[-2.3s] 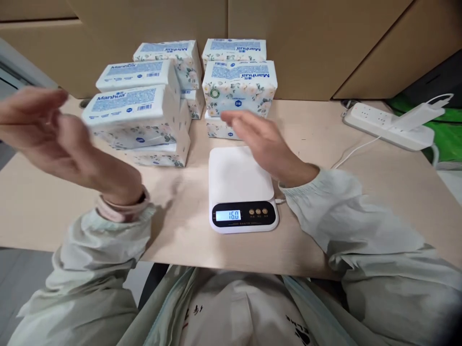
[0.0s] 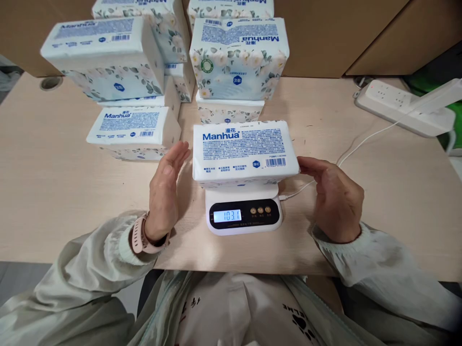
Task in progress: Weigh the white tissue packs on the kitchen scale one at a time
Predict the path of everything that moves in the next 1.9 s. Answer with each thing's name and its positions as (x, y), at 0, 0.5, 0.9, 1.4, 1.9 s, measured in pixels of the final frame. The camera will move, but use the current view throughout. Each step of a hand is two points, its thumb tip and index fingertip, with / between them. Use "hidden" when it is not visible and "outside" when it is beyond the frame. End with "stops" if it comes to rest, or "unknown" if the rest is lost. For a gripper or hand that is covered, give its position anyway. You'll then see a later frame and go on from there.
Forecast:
left hand: (172, 165)/(185, 143) (170, 167)/(184, 146) (171, 168)/(185, 146) (171, 168)/(184, 147) (149, 170)/(172, 169)

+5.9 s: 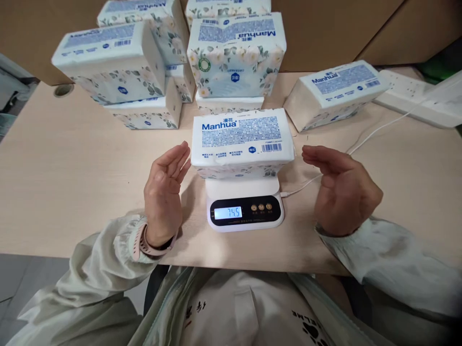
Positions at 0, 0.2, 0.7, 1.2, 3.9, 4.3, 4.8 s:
white Manhua tissue pack: (235, 55) (235, 55) (235, 55) (235, 55) (235, 89) (239, 154) (240, 152)
left hand: (163, 169)/(180, 151) (159, 168)/(180, 152) (159, 170)/(181, 153) (159, 171)/(179, 153) (170, 130)/(211, 112) (184, 189)/(196, 151) (174, 179)/(195, 152)
right hand: (342, 174)/(319, 153) (347, 181)/(314, 157) (338, 179)/(306, 157) (331, 179)/(306, 156) (315, 144)/(292, 89) (308, 188)/(299, 153) (321, 185)/(304, 160)

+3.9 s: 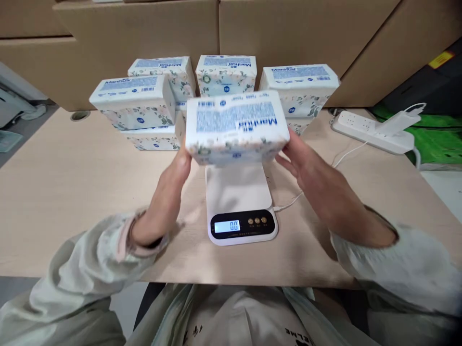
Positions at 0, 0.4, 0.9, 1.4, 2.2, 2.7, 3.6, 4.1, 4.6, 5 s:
white Manhua tissue pack: (236, 127) (238, 171) (239, 170) (239, 170) (239, 170) (239, 170) (325, 136) (314, 140) stops
white Manhua tissue pack: (229, 129) (229, 129) (229, 129) (229, 129) (229, 129) (229, 129) (229, 129) (229, 129) (234, 126) (242, 168)
left hand: (191, 154)/(218, 141) (192, 200)/(202, 169) (185, 192)/(201, 170) (178, 192)/(196, 174) (174, 190)/(192, 192) (171, 188)/(189, 189) unknown
right hand: (293, 165)/(275, 128) (295, 200)/(285, 171) (305, 198)/(290, 177) (303, 198)/(289, 179) (306, 197)/(287, 180) (305, 198)/(288, 182) (327, 152)/(361, 122) (313, 154)/(313, 138) (266, 125)/(245, 122) (289, 194)/(274, 164)

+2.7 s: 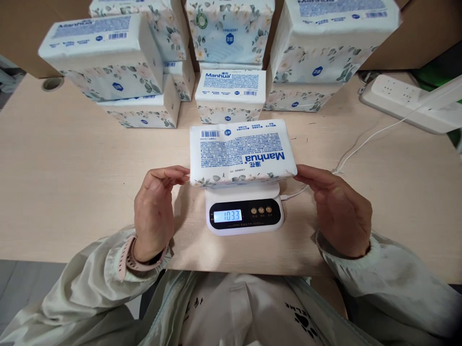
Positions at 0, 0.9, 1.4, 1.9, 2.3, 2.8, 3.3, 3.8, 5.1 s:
white Manhua tissue pack: (243, 154) (362, 107) (344, 113) stops
white Manhua tissue pack: (230, 95) (230, 95) (230, 95) (236, 94) (247, 151) (401, 75) stops
right hand: (324, 190)/(304, 170) (361, 130)/(421, 84) (340, 133)/(344, 109) (283, 89)/(253, 87) (306, 186)/(288, 145) (326, 181)/(308, 158) (335, 177)/(315, 161) (327, 182)/(310, 161) (270, 67)/(230, 85)

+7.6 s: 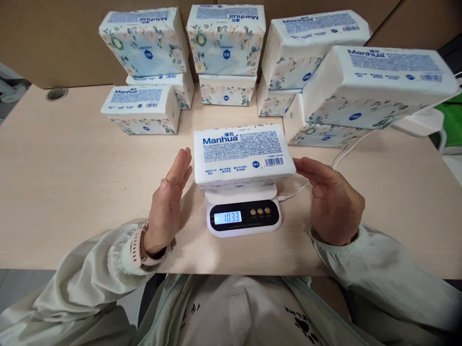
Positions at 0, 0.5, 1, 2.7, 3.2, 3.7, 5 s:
white Manhua tissue pack: (142, 110) (142, 110) (142, 110) hidden (125, 111) (239, 158) (241, 155)
left hand: (166, 179)/(189, 149) (165, 179)/(188, 150) (160, 174)/(186, 166) unknown
right hand: (328, 182)/(306, 162) (330, 182)/(306, 164) (327, 181)/(304, 165) (215, 96)/(205, 98) (130, 83)/(154, 95) (301, 180)/(277, 147) (317, 178)/(296, 162)

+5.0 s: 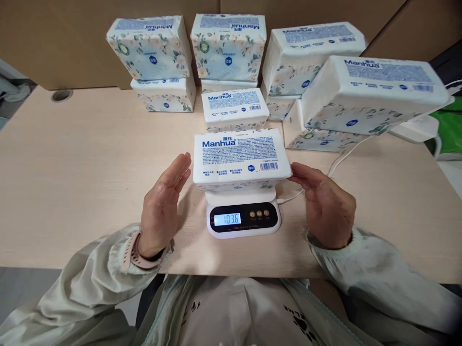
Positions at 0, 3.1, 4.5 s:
white Manhua tissue pack: (150, 47) (133, 73) (241, 159)
left hand: (162, 180)/(186, 156) (85, 50)/(131, 73) (175, 184)/(193, 146)

